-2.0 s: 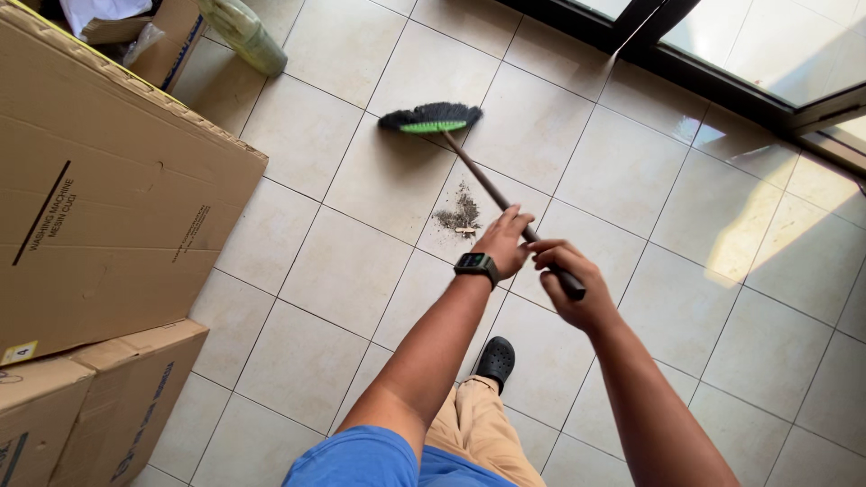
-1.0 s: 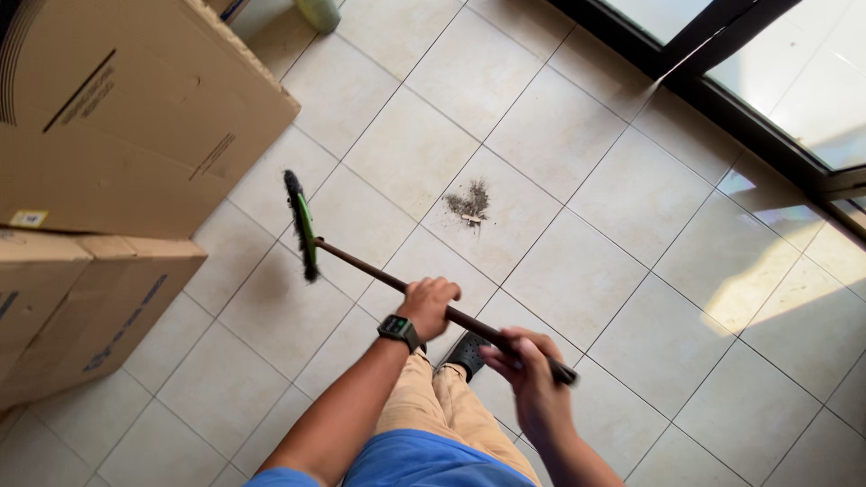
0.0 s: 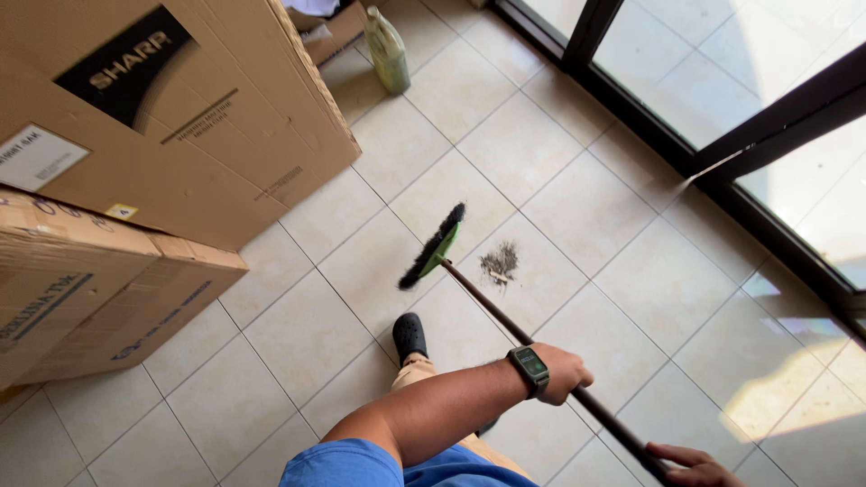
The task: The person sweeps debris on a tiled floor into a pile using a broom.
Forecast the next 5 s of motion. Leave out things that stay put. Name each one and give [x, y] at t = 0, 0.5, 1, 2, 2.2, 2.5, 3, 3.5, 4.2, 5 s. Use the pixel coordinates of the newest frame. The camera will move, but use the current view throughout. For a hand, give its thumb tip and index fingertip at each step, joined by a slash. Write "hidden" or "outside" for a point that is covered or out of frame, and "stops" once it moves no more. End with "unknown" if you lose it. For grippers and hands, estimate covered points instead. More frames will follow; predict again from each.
green and black broom with brown handle: [498, 315] [421, 188] [374, 56] outside outside outside [318, 21] [359, 86] [345, 13] outside
translucent greenish plastic jug: [387, 54] [387, 54] [387, 54] [387, 54] [387, 54] [387, 54] [386, 49] [340, 65] [328, 74] [328, 74]
left hand: [561, 385]/[577, 388] [467, 238]/[475, 235] [383, 62]/[381, 60] outside outside outside [315, 22]/[320, 28] [358, 93]/[362, 100] [343, 19]/[351, 23] outside
right hand: [662, 418]/[645, 415] [489, 233]/[480, 243] [383, 53]/[380, 41] [411, 7]/[410, 13] [400, 16]/[400, 22] [399, 44]/[402, 41] [386, 47]/[395, 51] [344, 64]/[351, 66] [361, 50]/[354, 52] outside

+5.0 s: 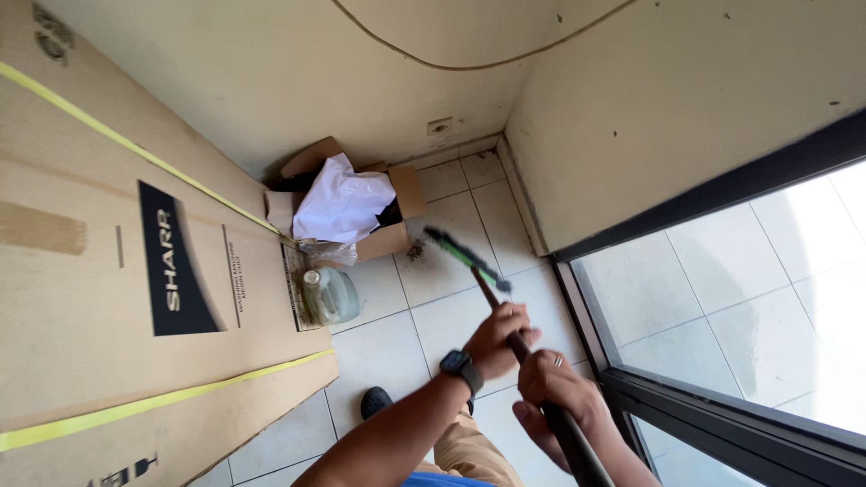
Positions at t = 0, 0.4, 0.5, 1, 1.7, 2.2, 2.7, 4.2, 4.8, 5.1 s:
green and black broom with brown handle: [492, 300] [499, 222] [485, 229] [480, 295] [462, 351] [475, 393] [485, 470] outside outside outside
left hand: [537, 334]/[525, 333] [521, 259]/[509, 255] [508, 261]/[497, 255] [518, 338]/[502, 342] [496, 389]/[481, 390] [511, 436]/[495, 430] outside outside outside outside
right hand: [514, 407]/[535, 409] [522, 312]/[513, 300] [515, 308]/[507, 299] [528, 416]/[530, 408] outside/[489, 481] outside outside outside outside outside

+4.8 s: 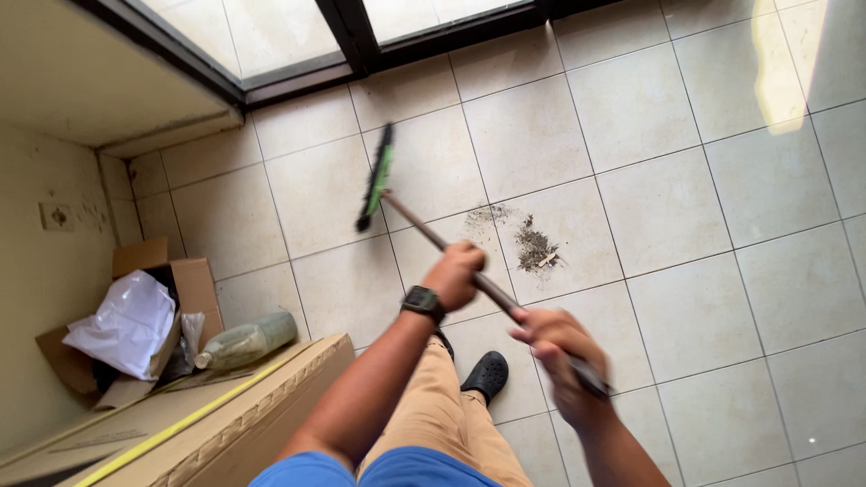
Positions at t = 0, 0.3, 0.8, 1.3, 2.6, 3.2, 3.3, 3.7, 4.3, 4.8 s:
green and black broom with brown handle: [433, 238] [407, 221] [569, 299] [563, 227] [570, 346] [554, 336] [500, 316] [283, 232] [342, 115] [408, 146]
left hand: [472, 279]/[480, 270] [441, 258]/[449, 252] [601, 364]/[612, 368] [586, 288]/[596, 284] [614, 393]/[626, 391] [621, 388]/[626, 383] [568, 354]/[570, 350] [356, 253]/[357, 243] [421, 172]/[430, 162] [482, 223]/[486, 215]
right hand: [543, 344]/[535, 354] [486, 297]/[484, 299] [704, 457]/[678, 449] [656, 352]/[639, 353] [715, 472]/[699, 478] outside [685, 447]/[675, 469] [370, 269]/[365, 276] [395, 134]/[386, 144] [514, 211]/[500, 225]

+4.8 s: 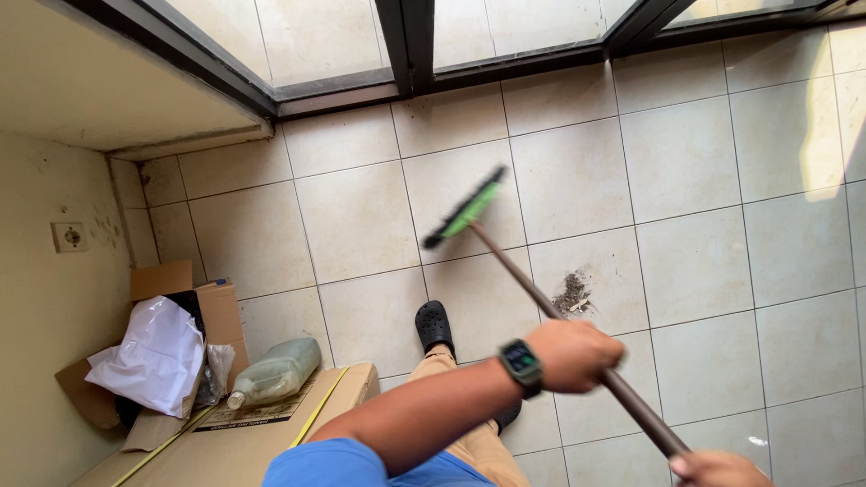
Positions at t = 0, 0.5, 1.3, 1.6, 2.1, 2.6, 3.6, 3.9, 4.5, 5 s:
green and black broom with brown handle: [525, 281] [553, 243] outside [795, 404] outside outside outside outside outside outside
left hand: [597, 373]/[602, 365] [578, 287]/[580, 280] outside [775, 443]/[769, 434] outside outside outside outside outside outside
right hand: [696, 447]/[671, 448] [650, 362]/[644, 365] outside outside outside outside outside outside outside outside

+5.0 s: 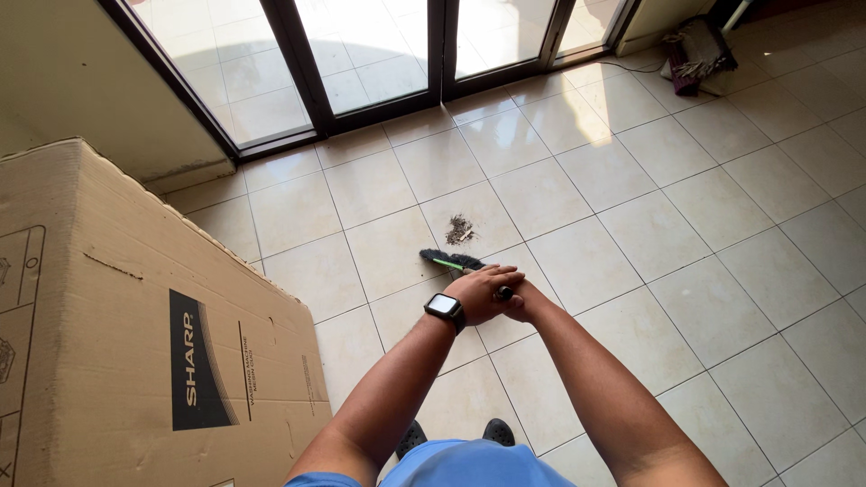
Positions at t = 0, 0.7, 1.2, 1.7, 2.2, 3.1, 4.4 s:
left hand: [521, 301]/[522, 275] [521, 299]/[515, 266] [523, 293]/[513, 259] [522, 298]/[514, 266] [520, 299]/[516, 266] [526, 289]/[510, 243] [524, 293]/[507, 247]
right hand: [492, 298]/[481, 283] [495, 297]/[486, 281] [494, 290]/[487, 279] [493, 294]/[489, 275] [492, 292]/[502, 251] [489, 285]/[493, 241] [494, 285]/[493, 244]

